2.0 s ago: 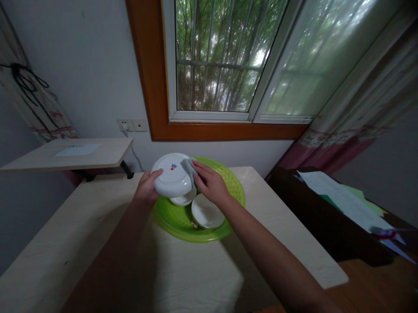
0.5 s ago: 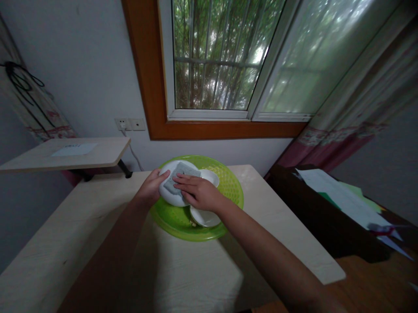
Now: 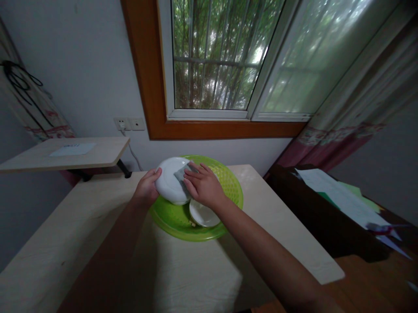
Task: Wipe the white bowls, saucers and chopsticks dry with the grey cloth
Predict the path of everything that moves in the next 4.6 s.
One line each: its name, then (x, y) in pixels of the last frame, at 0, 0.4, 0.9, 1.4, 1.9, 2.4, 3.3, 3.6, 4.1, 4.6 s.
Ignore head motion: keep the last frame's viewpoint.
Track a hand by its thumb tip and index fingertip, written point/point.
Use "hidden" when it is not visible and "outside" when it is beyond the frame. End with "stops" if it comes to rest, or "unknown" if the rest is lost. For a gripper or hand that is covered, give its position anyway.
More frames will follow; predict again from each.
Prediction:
grey cloth: (185, 173) (179, 173) (176, 175) (180, 176) (183, 173) (176, 175) (178, 175) (181, 178) (185, 177) (175, 174)
right hand: (185, 183)/(179, 179) (180, 187)/(173, 174) (179, 190)/(170, 177) (180, 189)/(173, 182) (184, 181)/(182, 176) (179, 189)/(173, 180) (182, 183)/(178, 175) (183, 184)/(181, 184) (187, 178)/(185, 177) (181, 186)/(176, 175)

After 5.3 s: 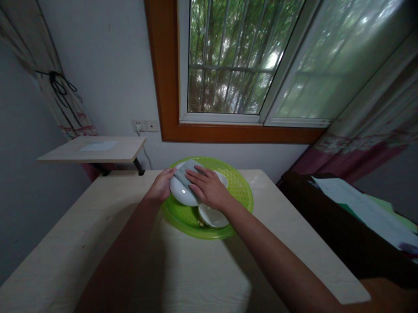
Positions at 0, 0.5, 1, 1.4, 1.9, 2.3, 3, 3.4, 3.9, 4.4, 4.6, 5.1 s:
grey cloth: (186, 173) (190, 180) (196, 177) (186, 183) (198, 180) (186, 187) (197, 185) (186, 179) (195, 182) (186, 178) (190, 177) (187, 183)
right hand: (192, 186)/(185, 177) (194, 186)/(190, 187) (200, 176)/(198, 176) (193, 190)/(186, 188) (200, 176)/(201, 180) (193, 190)/(187, 189) (198, 181)/(199, 186) (190, 189)/(183, 179) (198, 181)/(196, 183) (192, 188)/(184, 180) (196, 182)/(191, 174) (193, 189)/(187, 186)

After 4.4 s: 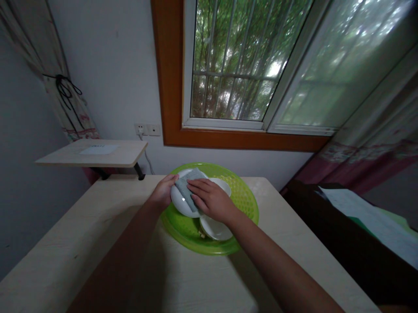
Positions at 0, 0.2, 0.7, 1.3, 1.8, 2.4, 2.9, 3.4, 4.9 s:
white saucer: (189, 192) (190, 193) (190, 192) (189, 192) (190, 191) (191, 194) (194, 193) (195, 190) (193, 184)
grey cloth: (187, 186) (192, 185) (189, 191) (197, 188) (195, 190) (194, 179) (203, 176) (195, 176) (200, 169)
left hand: (181, 177)/(181, 178) (181, 176)/(182, 177) (180, 176)/(181, 177) (181, 175)/(182, 177) (181, 175)/(182, 176) (183, 180)/(182, 180) (184, 178)/(184, 179) (189, 180)/(191, 177) (186, 176)/(188, 176)
right hand: (194, 197)/(186, 188) (198, 190)/(193, 181) (195, 198)/(188, 194) (200, 189)/(197, 188) (201, 204)/(194, 194) (201, 190)/(196, 173) (208, 184)/(205, 168) (203, 185)/(198, 169) (203, 177)/(201, 163)

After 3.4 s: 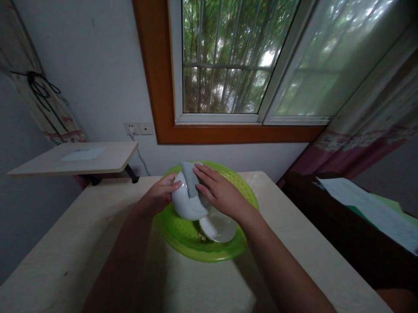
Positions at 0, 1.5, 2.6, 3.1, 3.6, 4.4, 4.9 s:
grey cloth: (190, 178) (195, 170) (185, 175) (185, 178) (185, 182) (194, 172) (184, 180)
right hand: (200, 187)/(192, 170) (198, 178)/(196, 163) (190, 186)/(183, 172) (191, 189)/(183, 178) (192, 188)/(184, 178) (199, 177)/(194, 162) (190, 190)/(182, 175)

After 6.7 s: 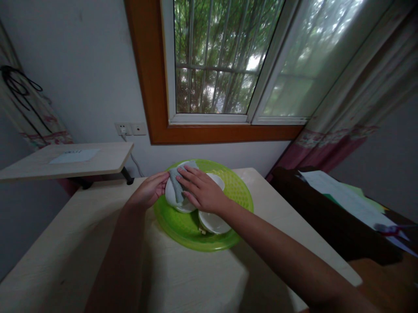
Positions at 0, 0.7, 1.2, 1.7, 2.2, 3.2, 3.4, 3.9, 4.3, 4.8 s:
grey cloth: (179, 179) (179, 180) (188, 175) (178, 183) (180, 180) (182, 177) (182, 178) (192, 173) (178, 181) (185, 174)
right hand: (185, 195)/(176, 178) (186, 193)/(176, 178) (194, 179)/(191, 164) (186, 196)/(174, 182) (187, 192)/(177, 178) (190, 188)/(180, 173) (190, 187)/(180, 171) (197, 177)/(193, 163) (188, 197)/(172, 187) (193, 180)/(187, 165)

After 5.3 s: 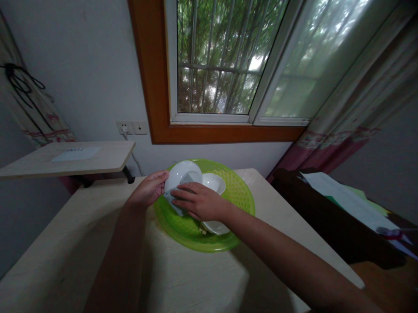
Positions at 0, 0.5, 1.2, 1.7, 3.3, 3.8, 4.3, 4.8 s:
white saucer: (183, 183) (182, 182) (179, 175) (177, 172) (184, 184) (185, 189) (184, 186) (185, 192)
grey cloth: (178, 194) (181, 204) (178, 197) (181, 188) hidden (182, 177) (201, 180) (179, 176)
left hand: (171, 176)/(174, 175) (174, 179)/(173, 176) (165, 170)/(166, 167) (161, 169)/(167, 163) (176, 181)/(174, 175) (178, 187)/(178, 178) (173, 182)/(171, 176) (176, 187)/(176, 178)
right hand: (185, 209)/(173, 204) (185, 209)/(178, 206) (187, 202)/(177, 191) (192, 194)/(183, 180) unknown

